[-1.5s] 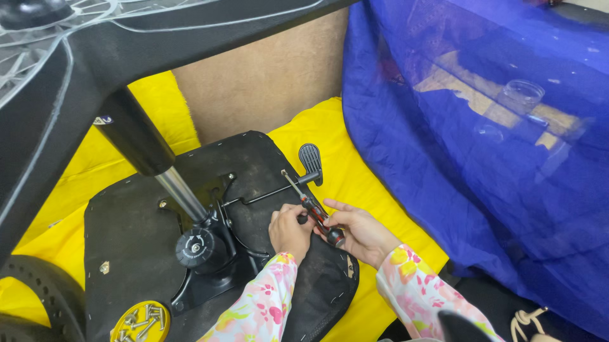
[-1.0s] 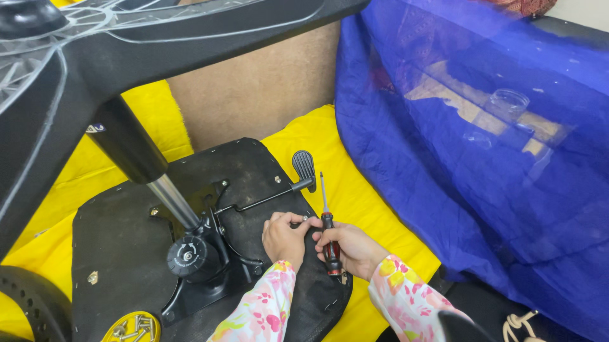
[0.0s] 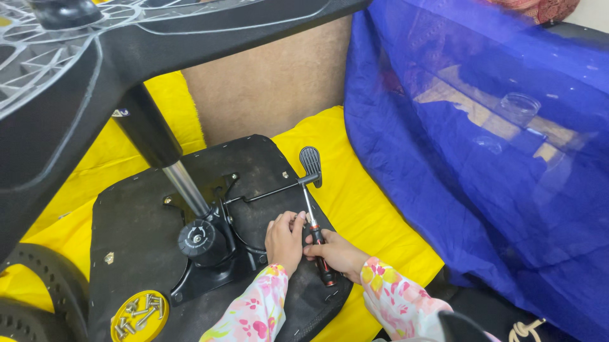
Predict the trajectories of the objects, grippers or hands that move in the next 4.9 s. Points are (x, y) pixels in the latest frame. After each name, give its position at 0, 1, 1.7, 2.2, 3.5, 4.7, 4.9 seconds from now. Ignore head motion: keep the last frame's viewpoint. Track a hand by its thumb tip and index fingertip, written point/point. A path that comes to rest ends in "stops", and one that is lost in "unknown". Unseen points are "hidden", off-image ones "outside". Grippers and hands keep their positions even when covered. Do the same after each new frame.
red and black screwdriver: (318, 237) (277, 276) (239, 281) (255, 292) (273, 291) (74, 315) (77, 313)
round yellow dish of screws: (140, 317) (140, 317) (140, 317) (174, 284) (225, 306) outside outside
small silver screw: hidden hidden outside outside outside (88, 336) (93, 333)
left hand: (303, 215)/(300, 224) (250, 256)/(261, 252) (213, 317)/(211, 312) (131, 300)/(126, 294) (242, 325)/(202, 276) (153, 313)/(102, 301) (153, 313)/(102, 301)
right hand: (305, 249)/(306, 242) (265, 279)/(262, 280) (231, 321)/(246, 311) (237, 318)/(256, 301) (254, 307)/(264, 301) (66, 309)/(75, 283) (70, 307)/(76, 282)

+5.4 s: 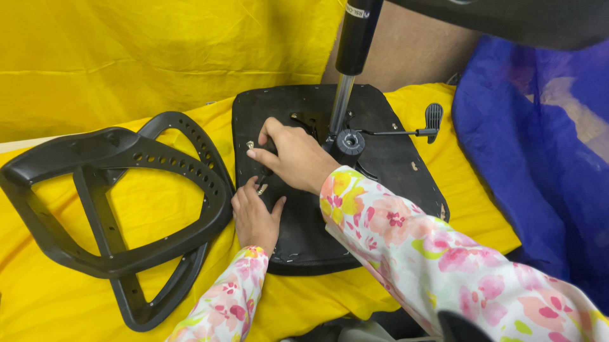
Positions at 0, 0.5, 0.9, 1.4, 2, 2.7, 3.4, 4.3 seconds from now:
red and black screwdriver: (265, 169) (269, 162) (270, 172) (271, 171) (270, 169) (270, 168) (267, 157) (268, 166)
right hand: (254, 153)/(267, 142) (266, 159)/(262, 146) (256, 149)/(264, 135) (258, 154)/(269, 135) (256, 155)/(261, 131) (260, 149)/(265, 138) (274, 159)/(259, 142) (261, 151)/(268, 139)

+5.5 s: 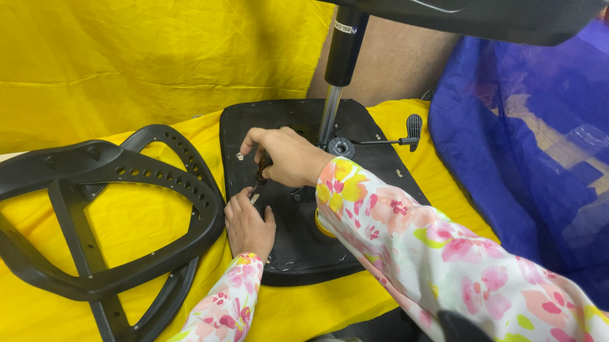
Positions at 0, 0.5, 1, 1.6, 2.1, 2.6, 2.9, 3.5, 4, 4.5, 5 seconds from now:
right hand: (266, 176)/(251, 155) (263, 171)/(254, 153) (258, 164)/(254, 148) (258, 170)/(251, 150) (254, 156)/(263, 148) (248, 152)/(263, 138) (261, 167)/(254, 148) (255, 169)/(243, 144) (259, 165)/(244, 146) (254, 156)/(243, 144) (256, 160)/(242, 150)

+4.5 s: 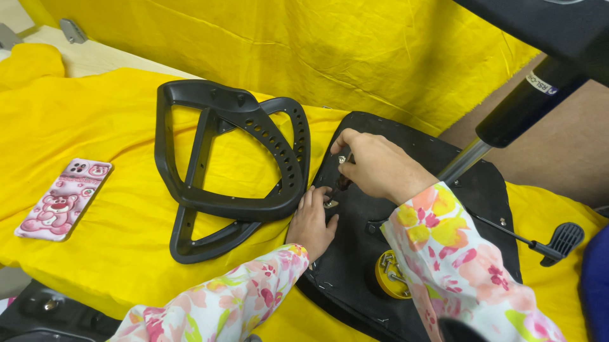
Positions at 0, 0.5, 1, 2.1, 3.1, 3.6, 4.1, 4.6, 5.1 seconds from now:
red and black screwdriver: (344, 178) (345, 179) (348, 186) (344, 176) (344, 188) (334, 194) (331, 194) (342, 183) (336, 193)
left hand: (335, 218)/(327, 190) (337, 219)/(328, 192) (335, 217)/(327, 192) (332, 219)/(323, 196) (329, 219)/(321, 195) (328, 218)/(319, 192) (328, 218)/(318, 192) (328, 218)/(319, 194) (320, 213)/(317, 203)
right hand: (346, 168)/(342, 152) (345, 173)/(338, 157) (339, 161)/(355, 153) (334, 178)/(342, 159) (341, 190)/(344, 167) (334, 179)/(343, 172) (330, 171)/(348, 163) (336, 186)/(340, 168) (335, 187)/(339, 174)

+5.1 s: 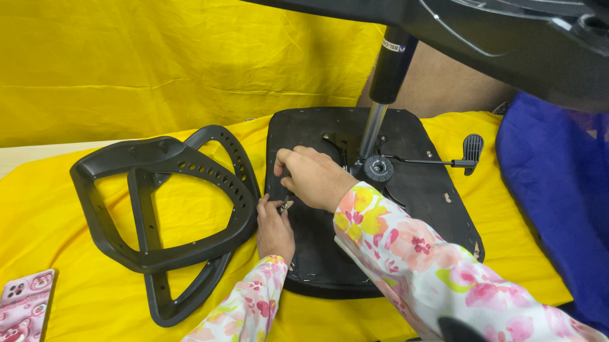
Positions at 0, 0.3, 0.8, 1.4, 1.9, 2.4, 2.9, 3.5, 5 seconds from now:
right hand: (286, 184)/(284, 172) (292, 180)/(288, 171) (293, 189)/(290, 180) (293, 188)/(288, 175) (294, 188)/(290, 185) (275, 170)/(292, 161) (292, 184)/(278, 165) (267, 184)/(277, 157) (296, 184)/(284, 167)

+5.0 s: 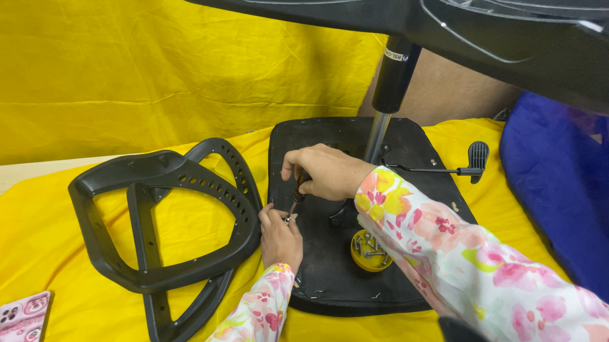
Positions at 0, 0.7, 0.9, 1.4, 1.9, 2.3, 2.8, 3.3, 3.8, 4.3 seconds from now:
left hand: (292, 218)/(283, 215) (295, 218)/(278, 208) (296, 218)/(276, 205) (296, 217)/(284, 213) stops
right hand: (304, 193)/(291, 176) (294, 187)/(282, 167) (285, 183)/(295, 161) (285, 187)/(294, 159) (294, 187)/(280, 167) (291, 180)/(289, 167) (290, 171)/(304, 157) (283, 175)/(293, 157) (288, 184)/(293, 162) (296, 185)/(285, 166)

